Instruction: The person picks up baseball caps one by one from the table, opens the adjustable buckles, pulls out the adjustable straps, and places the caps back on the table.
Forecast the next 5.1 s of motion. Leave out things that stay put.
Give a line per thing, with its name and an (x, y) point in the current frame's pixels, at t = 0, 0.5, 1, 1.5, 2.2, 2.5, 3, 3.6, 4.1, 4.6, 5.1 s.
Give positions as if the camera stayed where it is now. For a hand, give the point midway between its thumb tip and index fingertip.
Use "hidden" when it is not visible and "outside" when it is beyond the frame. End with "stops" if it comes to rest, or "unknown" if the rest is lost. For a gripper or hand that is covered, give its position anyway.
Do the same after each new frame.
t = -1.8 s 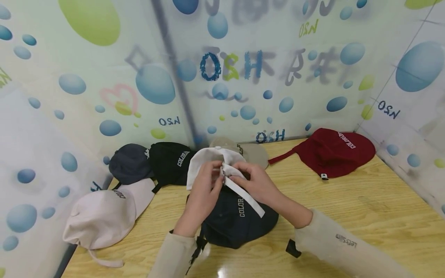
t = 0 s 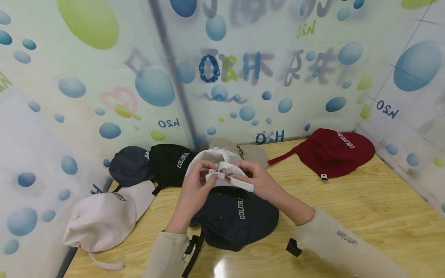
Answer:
white baseball cap: (218, 166) (224, 169) (223, 172) (217, 180) (201, 174) (174, 177) (153, 189) (153, 197) (171, 206) (177, 216) (179, 221)
navy baseball cap with white lettering: (235, 219) (235, 219) (235, 219) (235, 219) (235, 219) (235, 219) (234, 218) (249, 219) (265, 219) (266, 219) (265, 215)
left hand: (212, 171) (201, 172) (204, 174) (212, 154) (190, 147) (157, 147) (134, 161) (139, 170) (166, 193) (170, 215) (174, 211)
right hand: (228, 175) (238, 171) (239, 171) (235, 176) (233, 176) (226, 184) (198, 211) (209, 210) (227, 213) (235, 205) (242, 194)

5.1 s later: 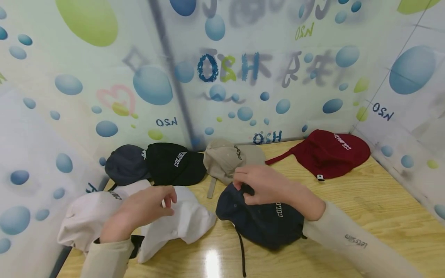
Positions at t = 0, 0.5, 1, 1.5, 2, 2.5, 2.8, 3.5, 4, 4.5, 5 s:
navy baseball cap with white lettering: (261, 215) (257, 210) (250, 207) (247, 204) (246, 202) (238, 189) (236, 186) (232, 180) (230, 175) (231, 169) (231, 165)
left hand: (171, 210) (198, 195) (220, 181) (223, 189) (227, 183) (224, 174) (221, 170) (216, 165) (212, 163) (210, 172) (223, 190)
right hand: (239, 193) (242, 183) (240, 178) (238, 176) (239, 175) (238, 211) (237, 212) (240, 204) (239, 198) (239, 191) (237, 186)

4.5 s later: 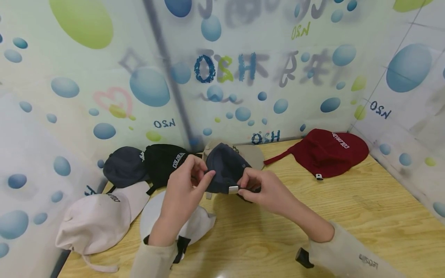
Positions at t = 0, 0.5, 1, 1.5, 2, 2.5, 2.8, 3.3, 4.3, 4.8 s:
left hand: (207, 173) (221, 191) (223, 188) (220, 189) (216, 188) (221, 188) (222, 181) (224, 185) (220, 184) (212, 183)
right hand: (237, 192) (235, 187) (232, 187) (230, 191) (229, 193) (230, 187) (232, 184) (230, 187) (232, 188) (235, 189)

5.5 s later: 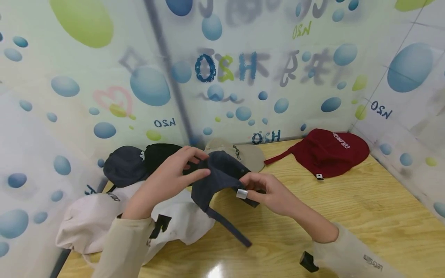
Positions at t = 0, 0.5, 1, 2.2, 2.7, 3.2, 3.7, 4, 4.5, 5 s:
navy baseball cap with white lettering: (222, 180) (223, 189) (226, 206) (258, 202) (253, 198) (251, 202) stops
beige baseball cap: (234, 156) (234, 156) (234, 156) (234, 156) (234, 156) (228, 159) (226, 161) (226, 159) (229, 156) (221, 144)
left hand: (206, 165) (220, 161) (219, 184) (241, 186) (229, 184) (221, 191) (219, 201) (219, 198) stops
right hand: (238, 191) (241, 192) (244, 195) (237, 235) (235, 223) (214, 154) (202, 150) (205, 148) (214, 134) (224, 118)

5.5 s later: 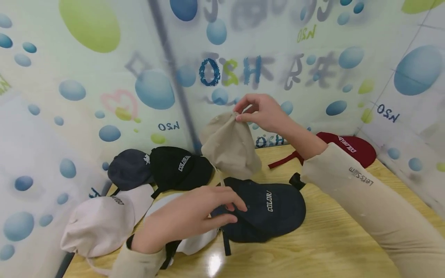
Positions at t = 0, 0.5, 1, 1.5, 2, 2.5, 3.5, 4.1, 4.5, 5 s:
beige baseball cap: (230, 146) (233, 152) (235, 162) (233, 163) (230, 162) (225, 166) stops
left hand: (235, 215) (213, 167) (227, 173) (224, 162) (221, 170) (226, 177) (219, 171) (223, 174) stops
right hand: (232, 115) (233, 115) (229, 129) (236, 166) (237, 171) (238, 173) (232, 171) (236, 168) stops

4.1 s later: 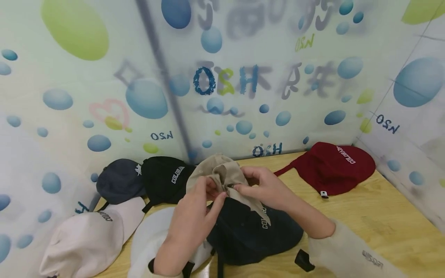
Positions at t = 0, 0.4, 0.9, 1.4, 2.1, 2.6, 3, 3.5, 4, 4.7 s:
left hand: (217, 192) (219, 188) (218, 190) (205, 186) (220, 189) (206, 190) (212, 186) (203, 195) (210, 162) (223, 158)
right hand: (231, 185) (230, 184) (230, 185) (233, 183) (230, 186) (235, 183) (235, 185) (236, 187) (234, 189) (241, 186)

